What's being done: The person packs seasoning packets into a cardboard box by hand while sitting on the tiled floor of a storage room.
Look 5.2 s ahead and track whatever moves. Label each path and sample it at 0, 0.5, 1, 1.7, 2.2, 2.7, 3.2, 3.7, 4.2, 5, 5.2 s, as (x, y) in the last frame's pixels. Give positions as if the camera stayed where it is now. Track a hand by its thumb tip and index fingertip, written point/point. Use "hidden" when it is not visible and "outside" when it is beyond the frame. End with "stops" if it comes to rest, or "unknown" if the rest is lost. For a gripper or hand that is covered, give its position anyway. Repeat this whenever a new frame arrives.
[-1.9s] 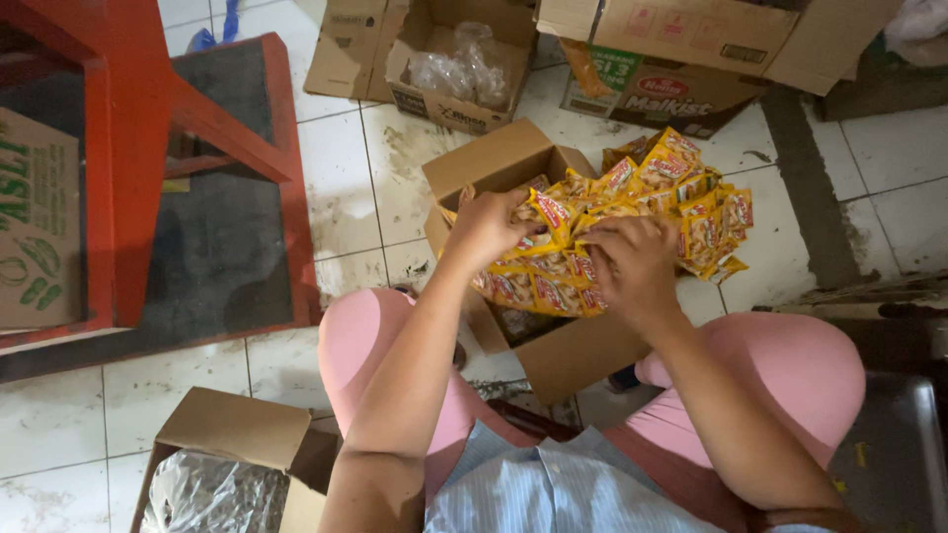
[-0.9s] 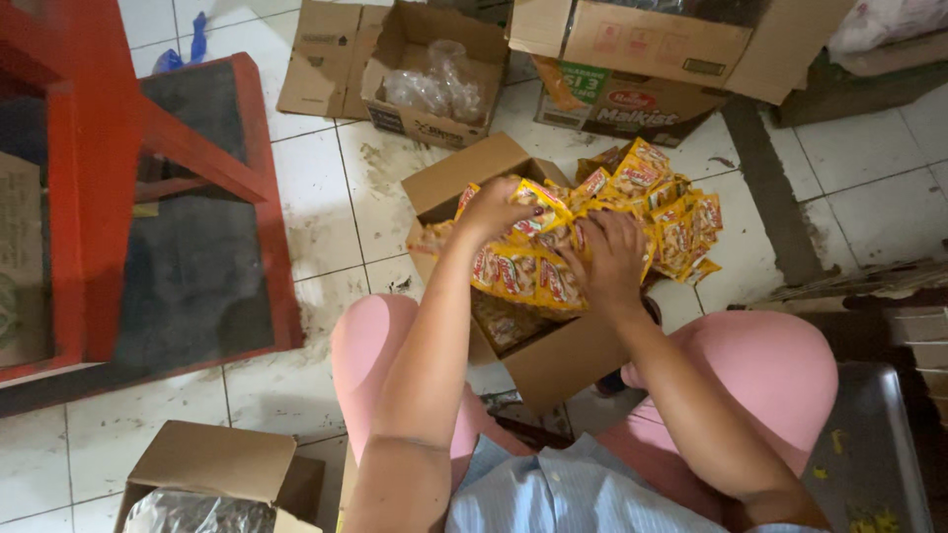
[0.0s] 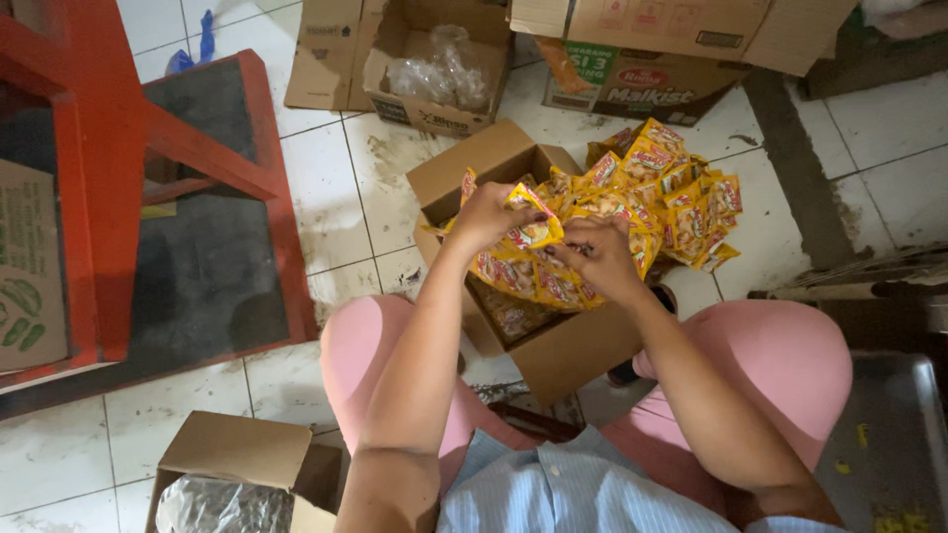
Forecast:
yellow Masako sachet strip: (545, 207) (536, 199) (577, 219) (709, 111) (665, 145) stops
wide sheet of yellow Masako sachets: (545, 274) (547, 264) (575, 282) (531, 271) (537, 263) (526, 265) (530, 265) (540, 131) (554, 238) (558, 259) (525, 217)
left hand: (538, 214)/(535, 209) (507, 173)/(506, 172) (545, 234)/(523, 233) (542, 289)/(514, 268) (516, 280)/(502, 261) (520, 289)/(501, 257) (502, 295)/(495, 272) (434, 194)/(440, 167) (467, 207)/(443, 191) (479, 171)/(483, 143) (382, 154)/(365, 134)
right hand: (553, 251)/(563, 249) (555, 259)/(555, 248) (557, 245)/(559, 227) (873, 110)/(893, 114) (663, 238)/(672, 238) (589, 230)/(588, 196) (585, 215)/(586, 207) outside (615, 259)/(602, 247) (699, 265)/(671, 260) (695, 226)/(668, 205)

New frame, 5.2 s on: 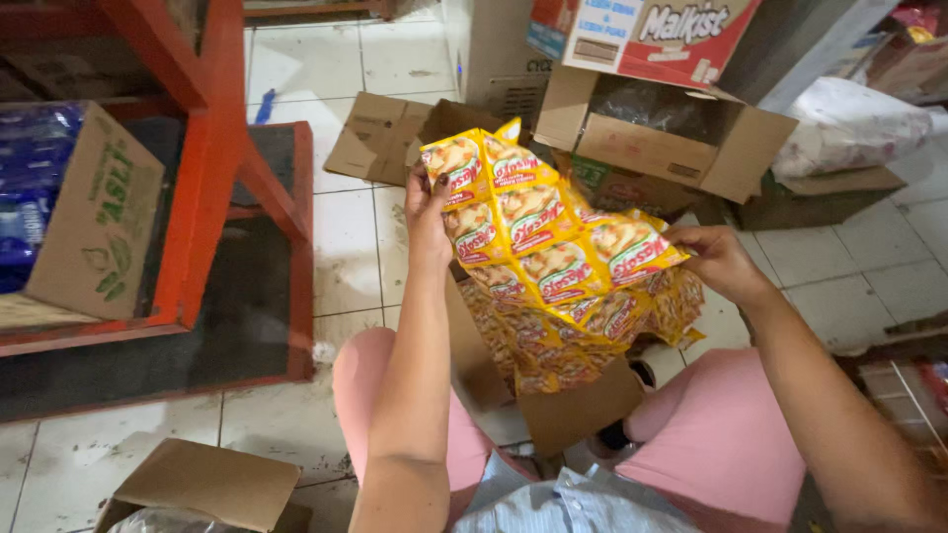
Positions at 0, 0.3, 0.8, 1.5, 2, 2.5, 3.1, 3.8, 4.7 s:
wide sheet of yellow Masako sachets: (545, 255) (546, 262) (552, 276) (552, 337) (546, 335) (545, 342) (544, 327) (537, 323) (544, 339)
yellow Masako sachet strip: hidden hidden (621, 286) (589, 344) (595, 345) (594, 352) (593, 338) (594, 328) (586, 312)
left hand: (452, 183)/(439, 169) (461, 190)/(456, 173) (476, 196)/(468, 185) (580, 270)/(583, 233) (554, 285)/(547, 268) (556, 284)/(556, 277) (555, 271)/(549, 271) (536, 268)/(532, 254) (548, 274)/(530, 263)
right hand: (674, 271)/(656, 253) (652, 300)/(623, 286) (637, 210)/(631, 195) (584, 295)/(569, 281) (588, 287)/(574, 282) (577, 288)/(570, 284) (587, 278)/(575, 260) (586, 277)/(582, 262) (589, 284)/(579, 272)

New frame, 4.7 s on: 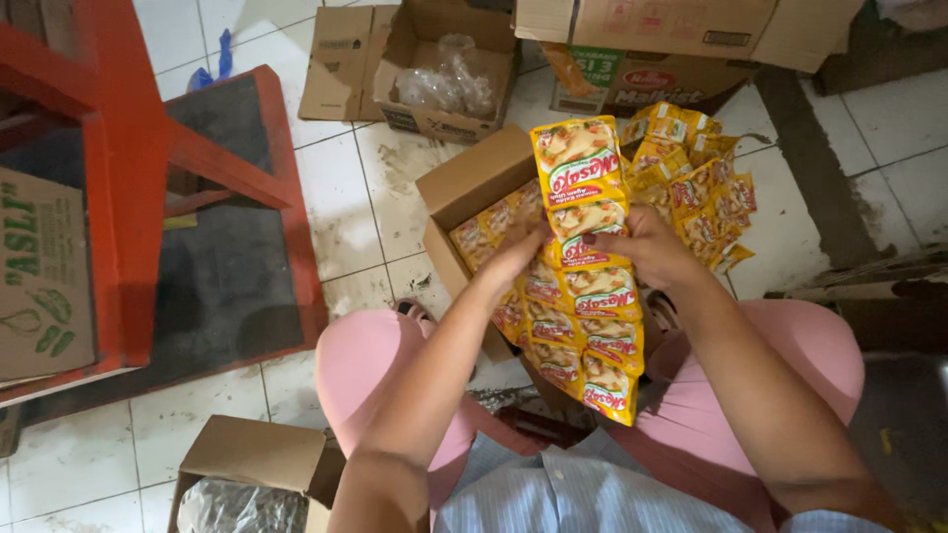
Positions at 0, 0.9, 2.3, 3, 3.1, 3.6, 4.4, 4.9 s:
wide sheet of yellow Masako sachets: (548, 303) (529, 240) (521, 242) (511, 241) (518, 248) (522, 250) (523, 239) (523, 234)
yellow Masako sachet strip: (597, 266) (606, 241) (612, 227) (603, 259) (607, 259) (606, 257) (597, 248) (599, 245)
left hand: (551, 222)/(534, 204) (525, 217)/(533, 206) (510, 216)/(513, 193) (489, 204)/(489, 184) (509, 222)/(509, 203) (517, 232)/(515, 217) (521, 228)/(521, 215) (510, 215)/(521, 206)
right hand: (592, 241)/(581, 224) (605, 222)/(599, 203) (611, 202)/(606, 195) (590, 227)/(583, 213) (590, 227)/(585, 213) (593, 226)/(589, 214) (592, 213)/(589, 202) (605, 196)/(602, 191)

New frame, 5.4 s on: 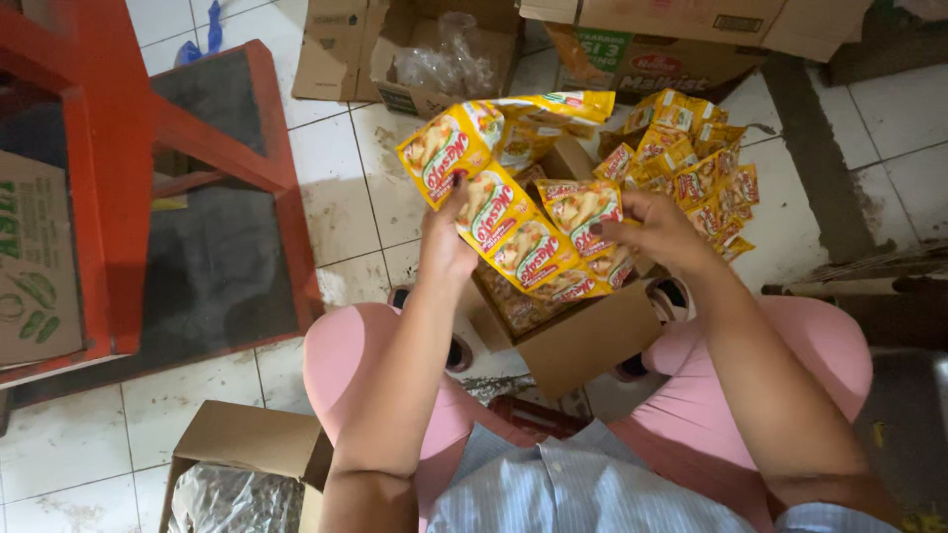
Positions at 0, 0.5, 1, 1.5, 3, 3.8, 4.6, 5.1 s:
wide sheet of yellow Masako sachets: (489, 207) (521, 222) (504, 223) (504, 204) (508, 204) (495, 207) (506, 210) (504, 205)
yellow Masako sachet strip: (590, 222) (593, 215) (593, 205) (622, 203) (590, 209) (595, 232) (595, 225) (596, 222)
left hand: (460, 179)/(464, 165) (496, 209)/(506, 196) (460, 192)/(468, 178) (503, 231)/(482, 190) (493, 206)/(502, 198) (466, 194)/(467, 175) (480, 200)/(487, 187) (470, 201)/(484, 173)
right hand: (597, 234)/(590, 215) (600, 202)/(596, 189) (603, 232)/(595, 188) (648, 227)/(637, 196) (589, 210)/(583, 208) (599, 225)/(594, 227) (609, 194)/(598, 197) (615, 231)/(606, 193)

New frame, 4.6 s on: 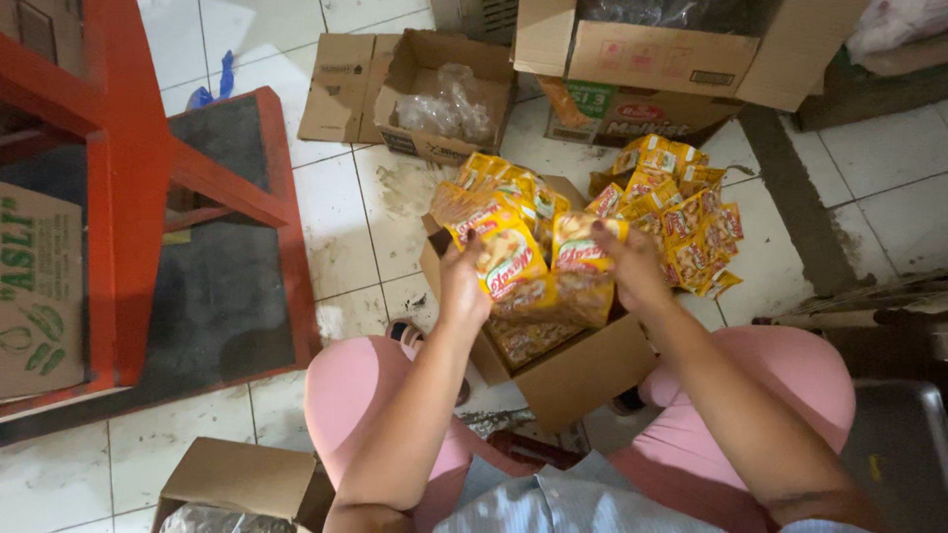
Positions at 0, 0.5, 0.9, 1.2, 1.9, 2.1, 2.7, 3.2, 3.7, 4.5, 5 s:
wide sheet of yellow Masako sachets: (501, 244) (500, 239) (515, 272) (497, 250) (511, 240) (509, 239) (495, 240) (513, 259) (522, 272) (504, 255) (492, 246)
yellow Masako sachet strip: (585, 259) (586, 256) (590, 284) (570, 262) (585, 248) (588, 245) (571, 255) (589, 261) (597, 280) (602, 264) (569, 269)
left hand: (477, 234)/(483, 223) (468, 234)/(481, 210) (510, 256)/(506, 225) (490, 239)/(491, 213) (503, 240)/(499, 214) (502, 238)/(497, 209) (481, 233)/(477, 208) (499, 237)/(472, 204) (520, 245)/(527, 233) (486, 228)/(503, 219) (471, 230)/(491, 218)
right hand: (597, 230)/(587, 234) (603, 265)/(594, 230) (593, 264)/(592, 230) (577, 250)/(572, 238) (597, 230)/(589, 222) (599, 224)/(593, 213) (577, 263)/(574, 227) (589, 239)/(583, 229) (589, 243)/(584, 236) (603, 234)/(595, 229) (578, 264)/(569, 240)

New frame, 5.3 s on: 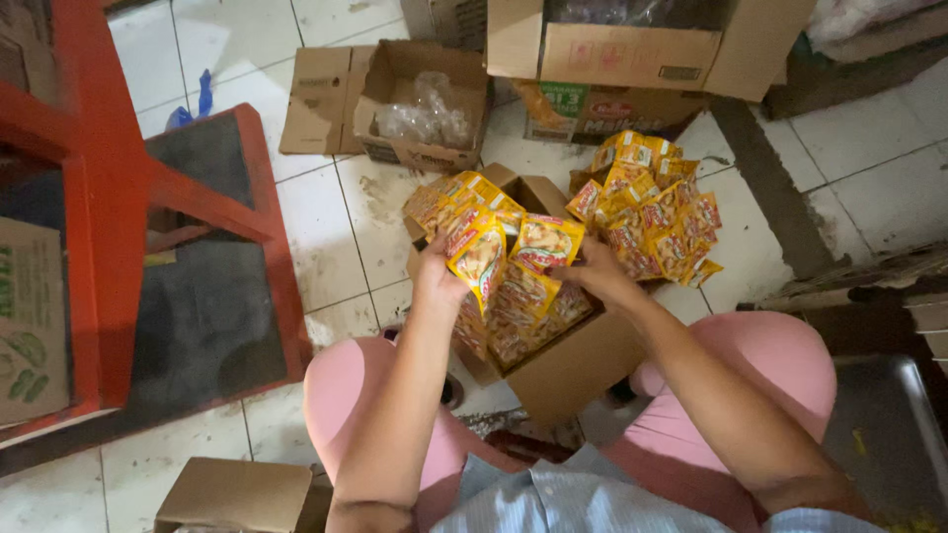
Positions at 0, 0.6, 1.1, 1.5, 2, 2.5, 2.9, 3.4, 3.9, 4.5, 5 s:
wide sheet of yellow Masako sachets: (471, 240) (496, 261) (497, 273) (498, 261) (496, 252) (498, 258) (493, 245) (492, 250) (486, 252) (496, 280) (503, 279)
yellow Masako sachet strip: (539, 261) (577, 266) (562, 282) (571, 265) (569, 258) (573, 261) (563, 243) (567, 254) (586, 238) (635, 184) hidden
left hand: (445, 226)/(461, 214) (479, 240)/(480, 232) (492, 249)/(498, 237) (501, 253)/(503, 236) (496, 245)/(503, 225) (495, 246)/(504, 230) (475, 232)/(486, 219) (499, 255)/(500, 228) (483, 246)/(484, 221) (483, 257)/(490, 239) (485, 251)/(492, 234)
right hand: (551, 270)/(550, 243) (567, 259)/(564, 216) (556, 253)/(551, 228) (562, 239)/(556, 229) (570, 229)/(565, 217) (571, 229)/(562, 218) (563, 245)/(556, 231) (568, 232)/(558, 223) (592, 212)/(585, 207) (682, 148)/(677, 135) unknown

